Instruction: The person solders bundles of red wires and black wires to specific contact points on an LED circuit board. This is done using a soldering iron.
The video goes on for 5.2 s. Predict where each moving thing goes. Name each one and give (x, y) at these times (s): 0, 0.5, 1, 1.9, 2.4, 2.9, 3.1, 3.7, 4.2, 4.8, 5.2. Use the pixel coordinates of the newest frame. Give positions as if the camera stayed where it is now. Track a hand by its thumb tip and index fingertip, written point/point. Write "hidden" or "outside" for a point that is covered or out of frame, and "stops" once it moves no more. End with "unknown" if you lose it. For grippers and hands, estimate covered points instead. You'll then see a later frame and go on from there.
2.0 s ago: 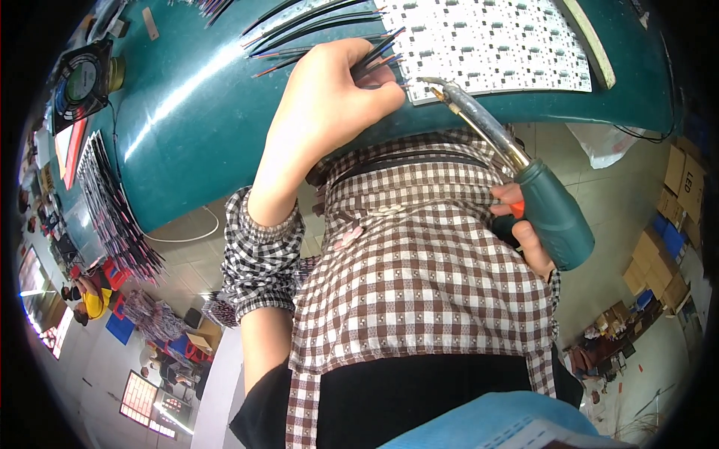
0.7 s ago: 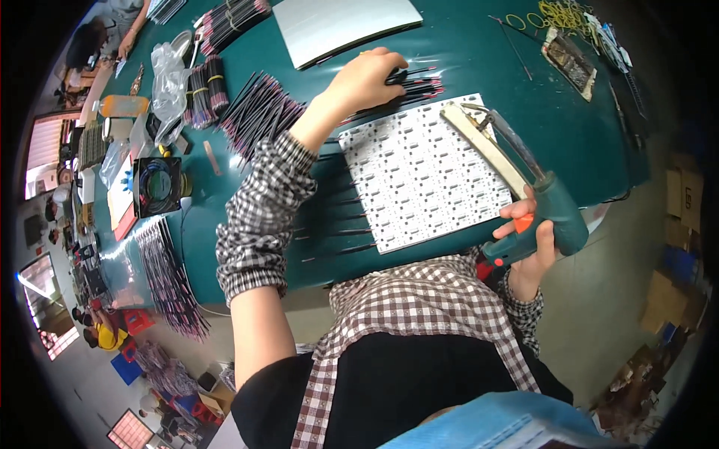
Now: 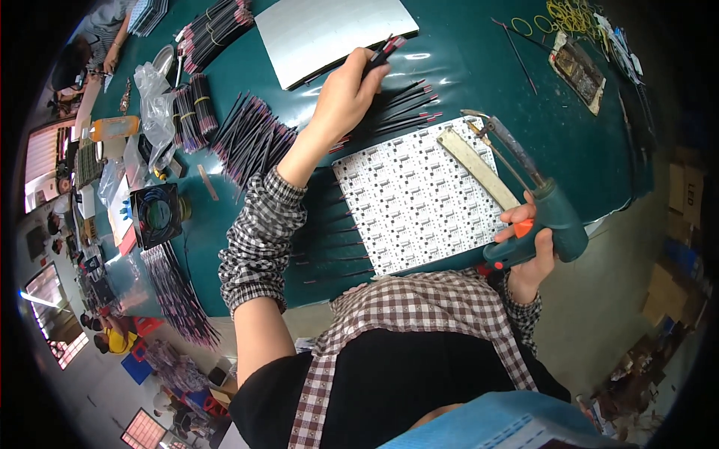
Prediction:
green soldering gun: (547, 202) (479, 214) (405, 208) (390, 197) stops
bunch of black wires with red and white tips: (362, 70) (257, 73) (260, 160) (319, 184) (321, 184) stops
left hand: (384, 71)/(379, 60) (244, 75)/(255, 64) (245, 145)/(251, 144) (323, 177)/(318, 178) (327, 179)/(322, 180) stops
right hand: (547, 230)/(524, 192) (478, 247)/(459, 202) (400, 237)/(397, 200) (382, 213)/(387, 197) (380, 224)/(381, 214) (380, 222)/(384, 210) (379, 222)/(383, 211) (385, 219)/(386, 212) (379, 221)/(383, 208) (381, 219)/(382, 215) (383, 217)/(383, 213)

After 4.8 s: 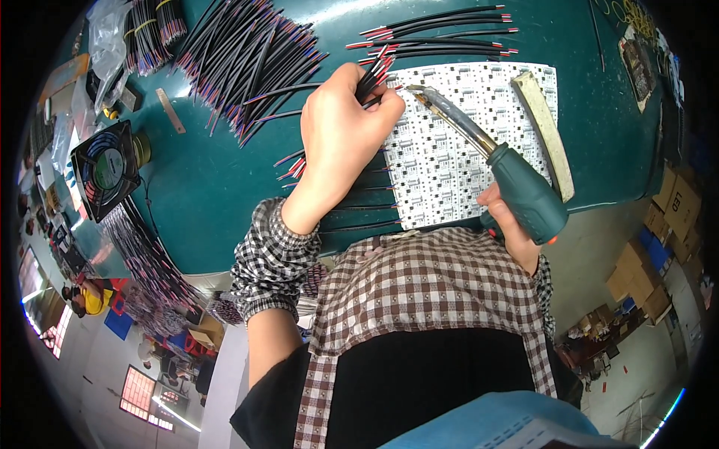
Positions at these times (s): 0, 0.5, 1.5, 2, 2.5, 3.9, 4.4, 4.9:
right hand: (489, 201)/(489, 193) (490, 196)/(489, 187) (481, 200)/(492, 172) (477, 196)/(488, 174) (479, 195)/(489, 174) (473, 200)/(485, 172) stops

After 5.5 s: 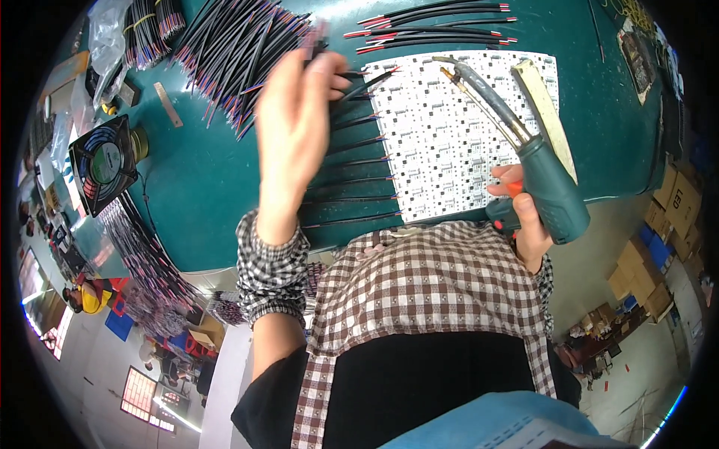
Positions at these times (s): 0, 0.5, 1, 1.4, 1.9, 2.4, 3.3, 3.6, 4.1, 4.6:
green soldering gun: (537, 158) (539, 139) (524, 147) (511, 146) (506, 146) (506, 147) (509, 154) (507, 152) (511, 160) (525, 158)
bunch of black wires with red and white tips: (303, 74) (369, 86) (364, 90) (360, 90) (359, 91) (361, 91) (364, 103) (365, 104) (366, 104) (373, 112)
left hand: (325, 63)/(337, 62) (404, 77)/(391, 79) (401, 79)/(385, 80) (396, 80)/(384, 78) (395, 81)/(381, 78) (396, 81)/(382, 78) (400, 92)/(384, 90) unknown
right hand: (517, 194)/(506, 167) (524, 169)/(516, 141) (506, 177)/(501, 154) (484, 184)/(491, 163) (480, 182)/(490, 162) (487, 179)/(486, 167) (481, 189)/(492, 161) (485, 188)/(491, 165) (480, 197)/(493, 171) (490, 197)/(501, 168)

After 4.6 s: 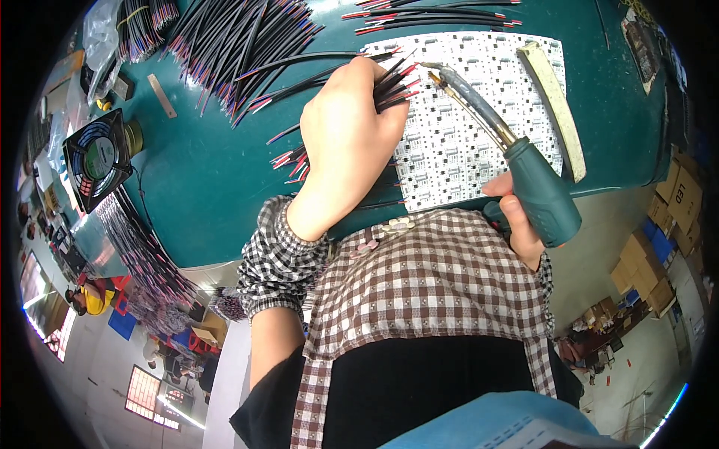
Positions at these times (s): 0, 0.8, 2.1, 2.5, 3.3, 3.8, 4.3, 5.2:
green soldering gun: (525, 159) (518, 148) (545, 128) (541, 197) (518, 193) (513, 187) stops
bunch of black wires with red and white tips: (357, 113) (360, 99) (372, 63) (396, 133) (392, 127) (390, 124) stops
left hand: (393, 101)/(376, 81) (405, 85)/(382, 77) (408, 47)/(401, 49) (431, 126)/(420, 118) (427, 120)/(410, 120) unknown
right hand: (486, 202)/(498, 171) (485, 188)/(494, 168) (529, 158)/(516, 140) (524, 226)/(517, 192) (488, 222)/(503, 191) (482, 216)/(498, 187) (490, 211)/(488, 200) (494, 213)/(491, 201)

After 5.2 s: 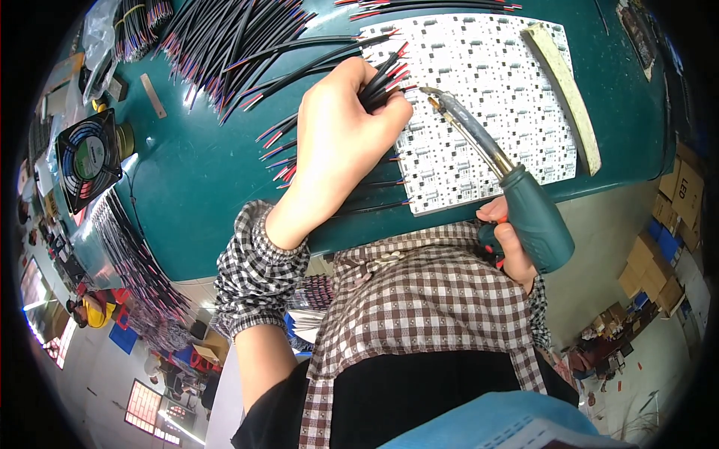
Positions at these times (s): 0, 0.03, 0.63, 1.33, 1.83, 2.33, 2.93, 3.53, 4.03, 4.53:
green soldering gun: (521, 186) (521, 186) (528, 189) (528, 188) (525, 187) (520, 182) (524, 185) (534, 190) (536, 182) (532, 175)
bunch of black wires with red and white tips: (348, 111) (349, 111) (346, 111) (349, 112) (349, 112) (348, 112) (348, 113) (363, 120) (382, 110) (381, 106)
left hand: (394, 99)/(374, 99) (393, 99)/(374, 99) (392, 100)/(373, 98) (394, 101)/(373, 99) (397, 99)/(375, 97) (394, 99)/(372, 98) (394, 99)/(372, 98) (410, 106)/(392, 95) (427, 97)/(407, 89) (424, 94)/(407, 87)
right hand: (497, 226)/(494, 209) (496, 226)/(494, 209) (502, 229)/(495, 205) (503, 229)/(495, 205) (501, 226)/(494, 200) (494, 221)/(492, 203) (500, 226)/(491, 196) (512, 229)/(504, 193) (502, 220)/(516, 183) (493, 214)/(514, 173)

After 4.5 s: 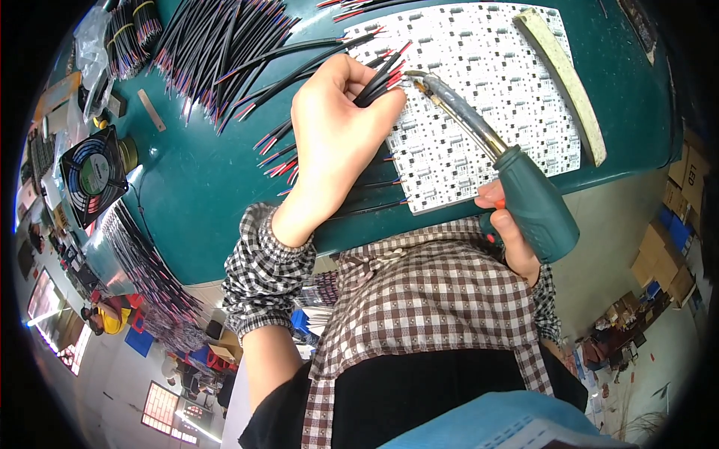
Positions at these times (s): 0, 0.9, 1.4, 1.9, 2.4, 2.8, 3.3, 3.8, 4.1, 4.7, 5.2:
green soldering gun: (518, 171) (514, 168) (503, 165) (515, 170) (532, 175) (514, 179) (518, 181) (509, 179) (510, 176) (496, 175) (495, 170)
bunch of black wires with red and white tips: (344, 112) (337, 112) (333, 112) (330, 112) (315, 124) (329, 125) (334, 131) (337, 129) (331, 125) stops
right hand: (476, 215)/(498, 169) (489, 210)/(486, 198) (462, 214)/(479, 179) (469, 215)/(478, 194) (507, 214)/(498, 175) (491, 215)/(482, 178) (497, 217)/(490, 181) (490, 217)/(482, 185) (487, 219)/(485, 182) (475, 212)/(472, 197) (475, 206)/(471, 193)

